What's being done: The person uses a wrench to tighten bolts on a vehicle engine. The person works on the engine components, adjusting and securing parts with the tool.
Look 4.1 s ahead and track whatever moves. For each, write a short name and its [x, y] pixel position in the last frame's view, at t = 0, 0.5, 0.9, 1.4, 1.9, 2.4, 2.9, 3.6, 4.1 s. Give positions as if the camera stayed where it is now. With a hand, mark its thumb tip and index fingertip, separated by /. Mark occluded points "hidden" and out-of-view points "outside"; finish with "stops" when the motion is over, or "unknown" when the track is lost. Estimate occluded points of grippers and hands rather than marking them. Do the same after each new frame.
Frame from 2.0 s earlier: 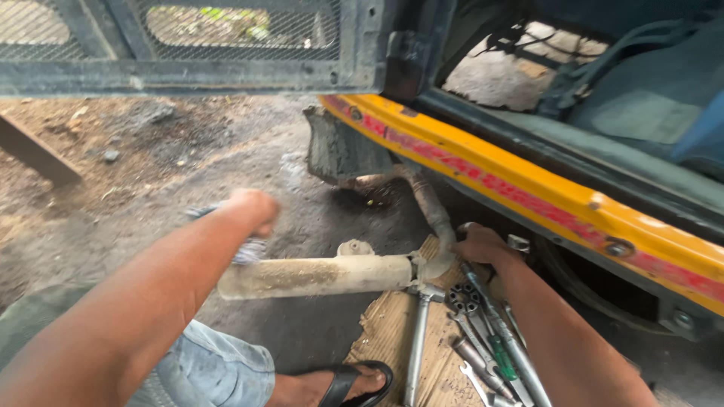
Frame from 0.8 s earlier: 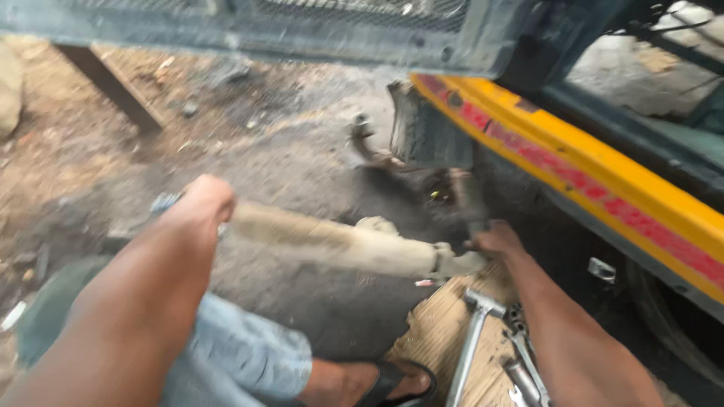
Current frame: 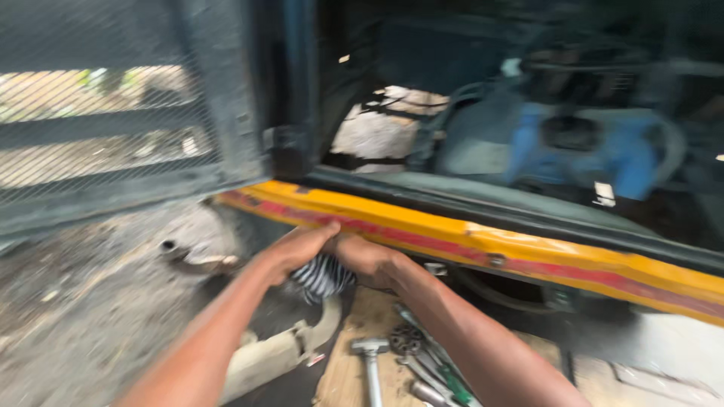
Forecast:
black and white striped rag: [321, 275] [438, 208] [426, 314] [409, 341] [384, 320] stops
long steel ring wrench: hidden hidden hidden hidden [483, 308] [459, 309] [444, 274] [427, 101] [397, 129]
left hand: [336, 219]/[333, 217] [446, 188]/[430, 195] [437, 315]/[433, 301] [458, 321]/[459, 314] [455, 320]/[457, 317] [441, 320]/[440, 315] [427, 290]/[418, 278] [371, 142]/[370, 142] [387, 202]/[396, 208]
right hand: [319, 233]/[318, 227] [459, 223]/[471, 204] [478, 321]/[486, 312] [496, 334]/[493, 331] [483, 335]/[479, 328] [471, 323]/[469, 313] [443, 286]/[441, 285] [423, 91]/[427, 88] [395, 124]/[400, 118]

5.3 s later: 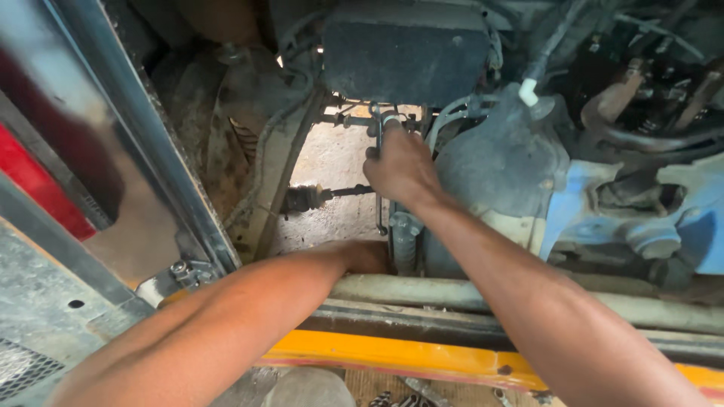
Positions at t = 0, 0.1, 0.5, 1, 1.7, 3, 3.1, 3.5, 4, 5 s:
long steel ring wrench: [378, 170] [377, 170] [377, 179] [375, 201] [372, 212] [385, 222] [390, 214] [385, 224] [378, 213] [368, 207]
left hand: [395, 283]/[402, 270] [396, 283]/[400, 271] [392, 280]/[387, 276] [383, 270]/[389, 271] [367, 273]/[375, 269] [386, 275]/[383, 268] [386, 275]/[383, 268] [384, 272]/[379, 264] [382, 276]/[374, 271] [379, 277]/[377, 265]
right hand: [372, 157]/[387, 142] [370, 159]/[385, 142] [371, 161]/[383, 146] [377, 183]/[382, 178] [373, 185]/[376, 175] [371, 210]/[389, 196] [374, 202]/[393, 194] [384, 195]/[392, 187] [368, 178]/[371, 171] [354, 177]/[370, 173]

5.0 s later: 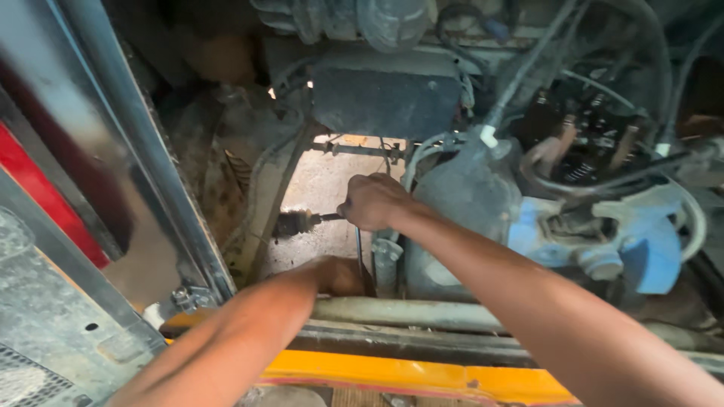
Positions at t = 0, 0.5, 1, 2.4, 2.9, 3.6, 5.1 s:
long steel ring wrench: [359, 237] [358, 271] [361, 254] [364, 267] [367, 240] [359, 246] [350, 264]
right hand: [346, 211]/[360, 206] [346, 269]/[369, 243] [357, 236]/[367, 225] [357, 263]/[368, 236] [362, 213]/[365, 202] [346, 222]/[364, 209] [336, 257]/[352, 235]

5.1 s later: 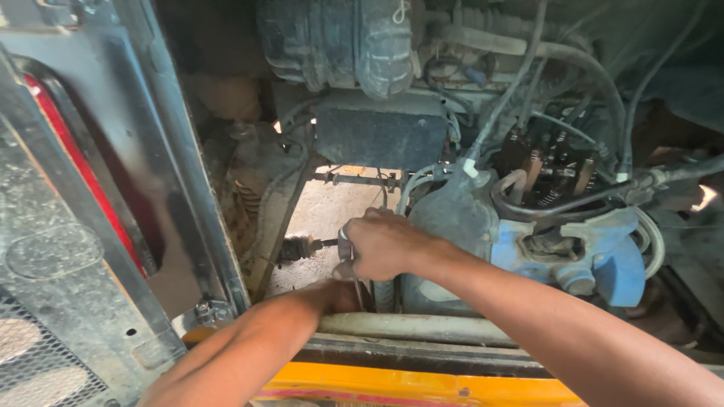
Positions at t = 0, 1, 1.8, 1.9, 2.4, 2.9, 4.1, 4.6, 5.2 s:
long steel ring wrench: [354, 278] [360, 251] [361, 268] [360, 276] [366, 280] [365, 263] stops
right hand: [342, 271]/[356, 253] [345, 229]/[363, 214] [357, 282]/[365, 263] [360, 291]/[364, 271] [367, 284]/[367, 251] [356, 230]/[357, 217] [357, 230]/[362, 221] [354, 239]/[375, 228] [352, 254]/[369, 235]

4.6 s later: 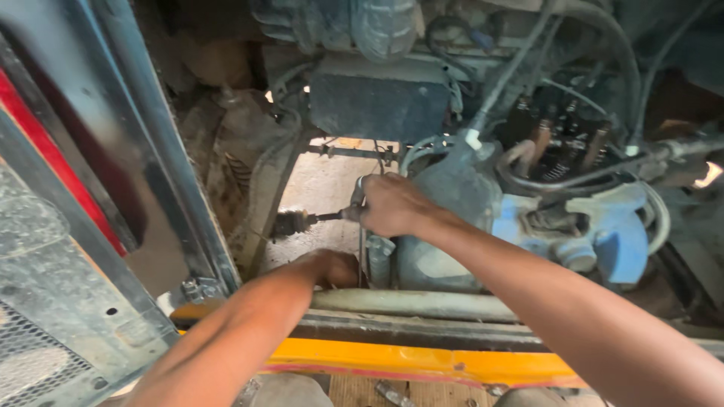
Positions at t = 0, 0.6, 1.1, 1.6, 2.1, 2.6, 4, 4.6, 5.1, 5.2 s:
long steel ring wrench: [361, 235] [359, 236] [360, 226] [353, 234] [357, 259] [359, 240] [355, 241] [363, 235] [362, 262] [362, 265]
right hand: [346, 215]/[368, 203] [345, 230]/[362, 210] [352, 211]/[361, 197] [339, 203]/[354, 191] [355, 260]/[362, 237] [352, 205]/[352, 194] [347, 204]/[349, 192] [350, 215]/[368, 204] [360, 278]/[363, 250] [362, 282]/[363, 253]

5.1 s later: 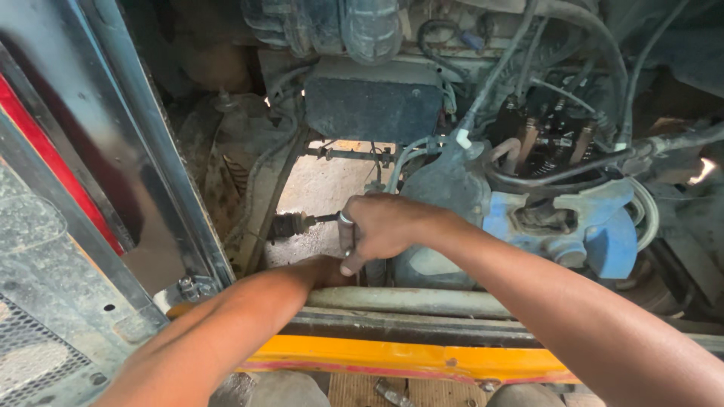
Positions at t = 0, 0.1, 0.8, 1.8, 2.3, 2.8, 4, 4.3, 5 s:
long steel ring wrench: [354, 260] [354, 263] [353, 235] [362, 260] [364, 257] [358, 224] [363, 195] [359, 195] [365, 215]
right hand: [352, 275]/[356, 249] [353, 279]/[355, 252] [344, 208]/[346, 195] [352, 264]/[371, 243] [354, 265]/[371, 237] [351, 208]/[357, 187] [360, 206]/[368, 189] [360, 202]/[369, 185] [369, 203]/[373, 189]

